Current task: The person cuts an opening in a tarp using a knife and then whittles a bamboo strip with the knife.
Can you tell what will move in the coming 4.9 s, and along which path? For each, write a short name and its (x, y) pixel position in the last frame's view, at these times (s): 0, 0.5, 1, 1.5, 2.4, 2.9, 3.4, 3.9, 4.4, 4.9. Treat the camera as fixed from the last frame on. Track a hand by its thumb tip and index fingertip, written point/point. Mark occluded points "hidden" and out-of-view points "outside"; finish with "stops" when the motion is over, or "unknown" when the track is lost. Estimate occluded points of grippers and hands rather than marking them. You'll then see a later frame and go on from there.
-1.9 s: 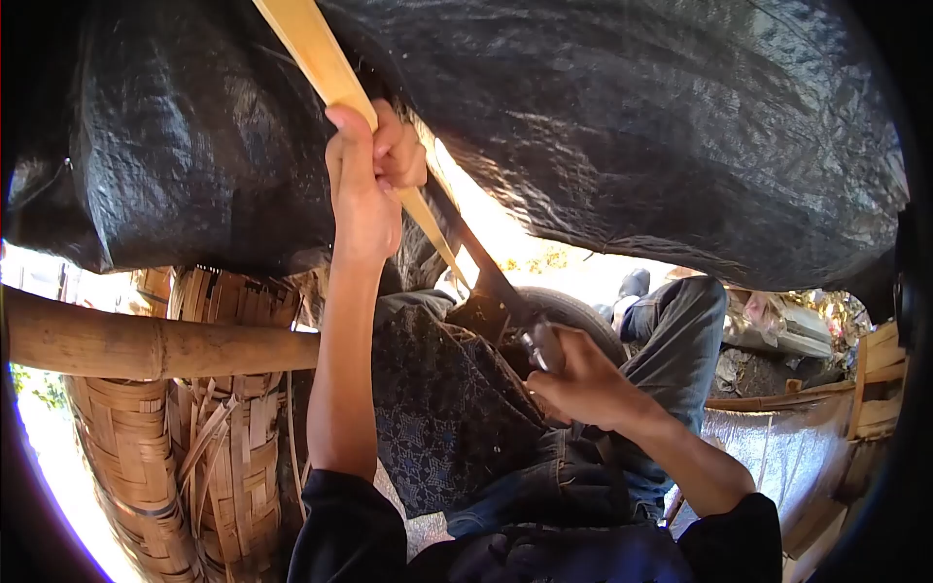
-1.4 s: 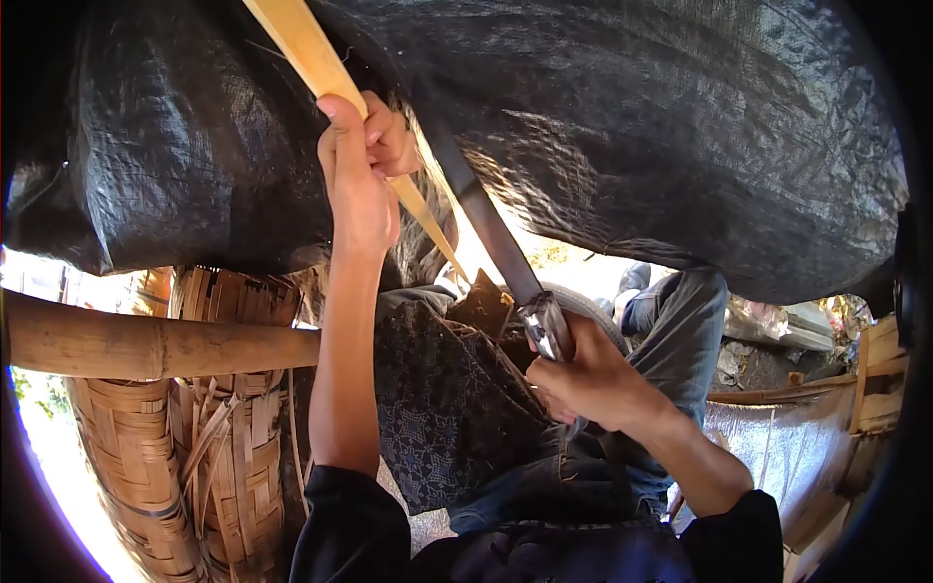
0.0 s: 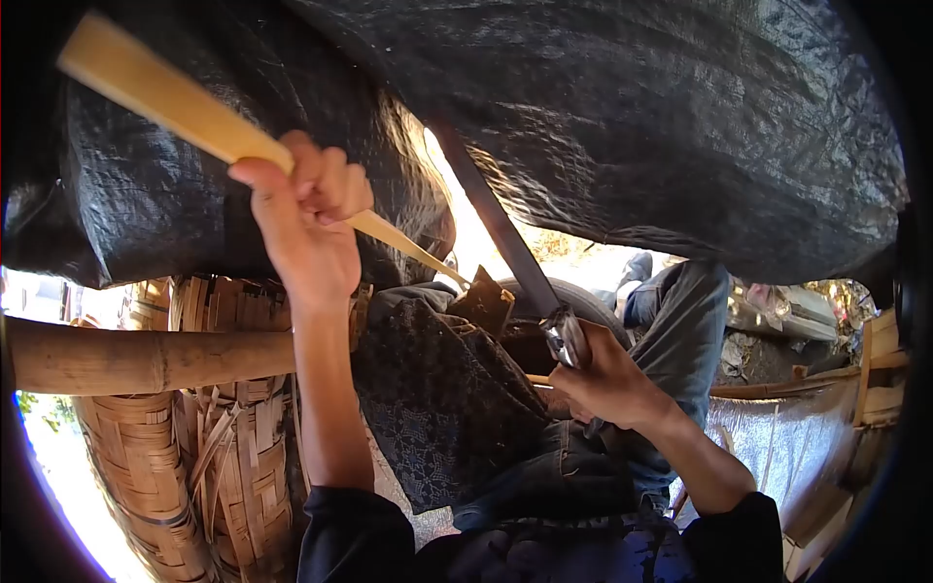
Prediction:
long flat bamboo strip: (356, 219) (399, 222) (396, 218) (386, 221) (369, 231) (364, 225) (357, 225) (359, 222) (357, 218) (316, 203)
long knife with shiny handle: (519, 262) (526, 270) (510, 272) (475, 298) (488, 289) (488, 265) (485, 270) (480, 284) (485, 315) (545, 274)
left hand: (232, 164)/(307, 197) (275, 165)/(345, 196) (271, 159)/(336, 193) (261, 167)/(327, 197) (249, 179)/(313, 207) (246, 178)/(308, 205) (240, 184)/(302, 207) (238, 180)/(299, 205) (238, 171)/(299, 199) (259, 162)/(298, 173)
right hand: (556, 375)/(551, 356) (561, 380)/(563, 346) (534, 379)/(531, 355) (516, 385)/(507, 358) (523, 378)/(518, 359) (525, 371)/(520, 350) (516, 378)/(511, 361) (518, 386)/(512, 373) (517, 389)/(512, 378) (571, 385)/(570, 362)

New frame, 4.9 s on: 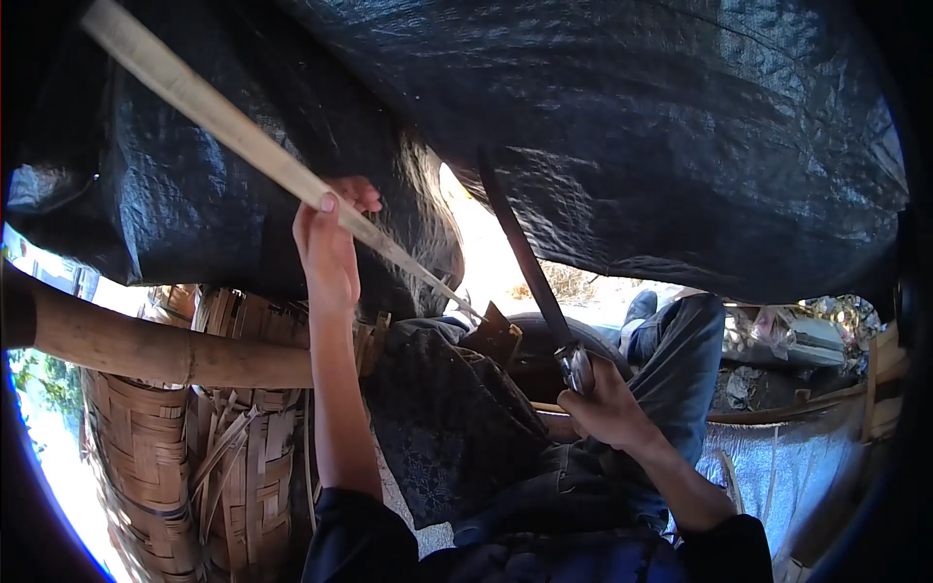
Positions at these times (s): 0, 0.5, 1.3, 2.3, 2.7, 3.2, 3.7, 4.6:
long flat bamboo strip: (357, 224) (376, 252) (379, 246) (381, 247) (390, 254) (382, 251) (383, 247) (356, 249)
long knife with shiny handle: (542, 299) (531, 303) (481, 318) (487, 341) (489, 324) (494, 326) (501, 311) (472, 340)
left hand: (316, 187)/(343, 200) (320, 166)/(330, 231) (345, 163)/(333, 218) (357, 162)/(340, 215) (365, 179)/(341, 228) (364, 176)/(341, 228) (358, 170)/(339, 218) (262, 209)/(321, 224)
right hand: (564, 397)/(564, 377) (556, 409)/(561, 380) (518, 404)/(518, 390) (511, 419)/(507, 404) (526, 411)/(532, 400) (531, 408)/(535, 398) (536, 389)/(541, 364) (497, 382)/(496, 413)

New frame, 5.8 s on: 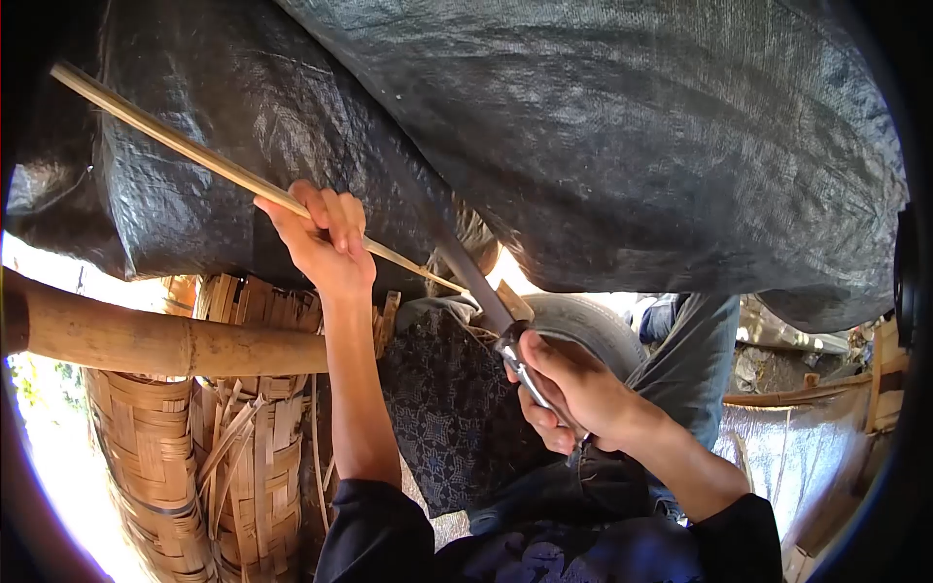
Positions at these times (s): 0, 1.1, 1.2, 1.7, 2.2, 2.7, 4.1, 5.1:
long flat bamboo strip: (367, 245) (384, 238) (386, 238) (410, 233) (402, 217) (385, 227) (380, 227) (383, 220)
long knife with shiny handle: (488, 303) (517, 301) (511, 305) (512, 313) (505, 311) (489, 313) (501, 299) (505, 295)
left hand: (249, 207)/(318, 225) (270, 196)/(340, 220) (273, 194)/(341, 220) (295, 180)/(365, 212) (303, 166)/(364, 173) (292, 182)/(343, 183) (285, 174)/(342, 186) (286, 166)/(341, 179)
right hand: (534, 328)/(520, 385) (564, 345)/(554, 395) (559, 350)/(551, 398) (546, 346)/(541, 388) (542, 361)/(527, 399) (524, 349)/(508, 389) (537, 347)/(518, 395) (562, 328)/(539, 383)

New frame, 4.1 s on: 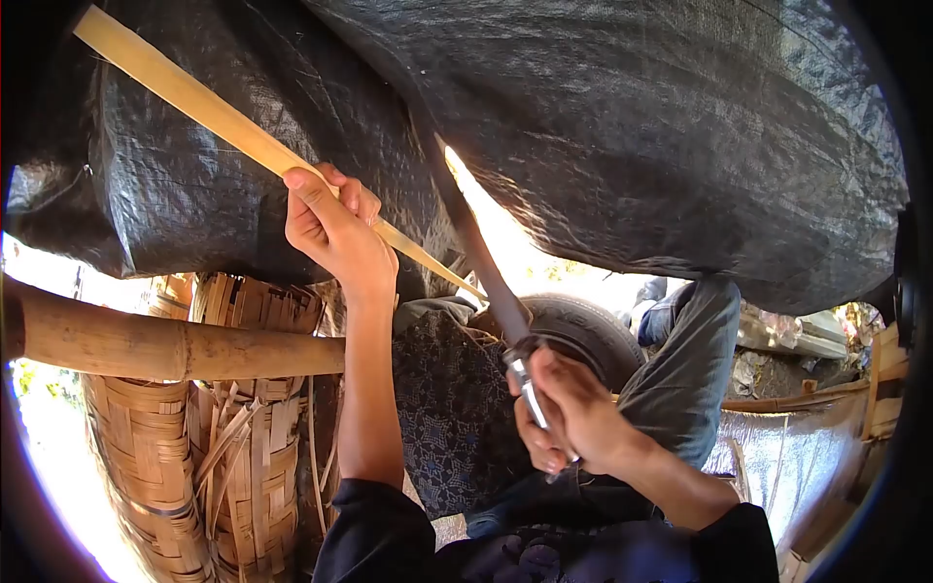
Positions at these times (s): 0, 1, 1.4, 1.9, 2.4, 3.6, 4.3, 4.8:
long knife with shiny handle: (501, 302) (506, 298) (512, 297) (522, 294) (509, 298) (506, 327) (507, 296) (493, 295)
right hand: (538, 350)/(518, 398) (563, 331)/(539, 386) (557, 336)/(536, 384) (570, 340)/(544, 388) (548, 347)/(528, 392) (533, 357)/(526, 394) (547, 344)/(529, 385) (535, 343)/(521, 392)

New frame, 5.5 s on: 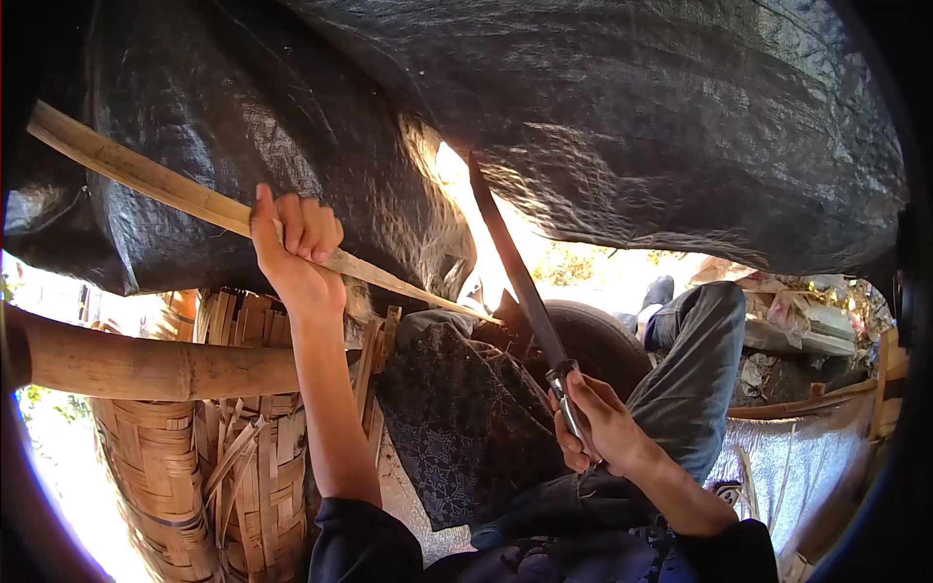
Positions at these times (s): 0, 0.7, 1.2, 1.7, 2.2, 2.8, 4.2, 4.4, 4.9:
long flat bamboo strip: (332, 259) (365, 272) (382, 271) (384, 267) (393, 267) (390, 261) hidden (385, 263) (387, 257)
long knife with shiny handle: (536, 316) (510, 322) (494, 332) (501, 316) (523, 322) (528, 305) (510, 337) (519, 312) (516, 325)
left hand: (259, 192)/(284, 246) (314, 212)/(312, 261) (331, 204)/(325, 253) (340, 200)/(331, 249) (351, 194)/(338, 245) (342, 192)/(331, 243) unknown
right hand: (577, 369)/(559, 411) (550, 360)/(531, 412) (541, 360)/(532, 408) (542, 356)/(536, 402) (570, 371)/(550, 413) (573, 348)/(549, 402) (551, 358)/(542, 403) (557, 347)/(552, 395) (562, 359)/(558, 404)

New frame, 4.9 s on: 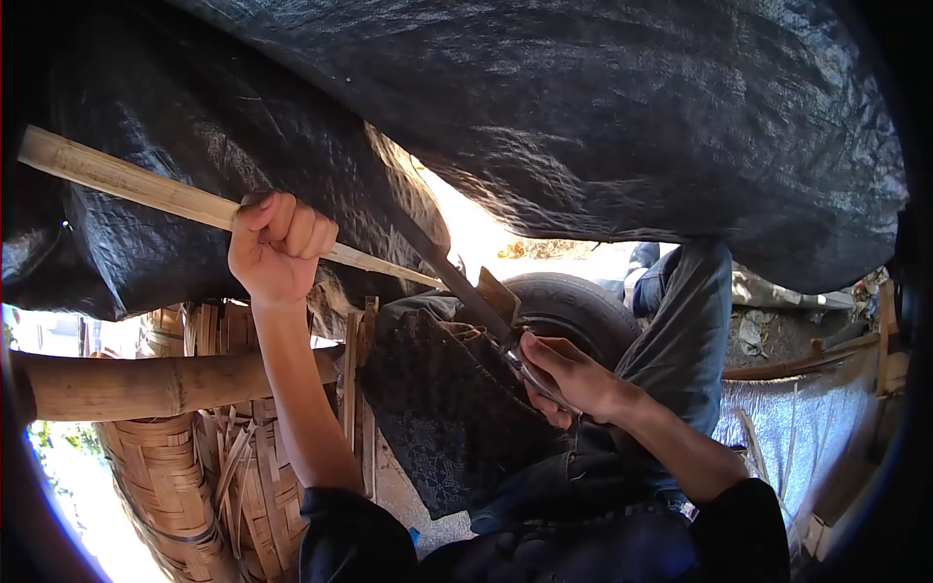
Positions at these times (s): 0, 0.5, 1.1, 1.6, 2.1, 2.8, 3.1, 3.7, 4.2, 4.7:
long flat bamboo strip: (327, 249) (329, 247) (323, 244) (318, 239) (251, 255) (236, 256) (247, 239) (257, 225) (275, 234) (285, 245)
long knife with shiny handle: (477, 303) (497, 281) (477, 318) (479, 327) (506, 323) (439, 332) (455, 350) (480, 326) (464, 309) (450, 322)
left hand: (263, 196)/(262, 241) (265, 196)/(262, 240) (258, 189)/(256, 238) (256, 177)/(257, 230) (115, 203)/(158, 220) (122, 182)/(141, 237) (128, 171)/(148, 218) (137, 194)/(189, 193) (159, 202)/(219, 223) (152, 220)/(220, 238)
right hand: (527, 335)/(531, 382) (539, 316)/(538, 369) (518, 341)/(521, 380) (509, 354)/(515, 389) (544, 367)/(546, 403) (477, 381)/(481, 425) (492, 394)/(496, 434) (523, 385)/(516, 416) (515, 371)/(499, 409) (510, 361)/(496, 413)

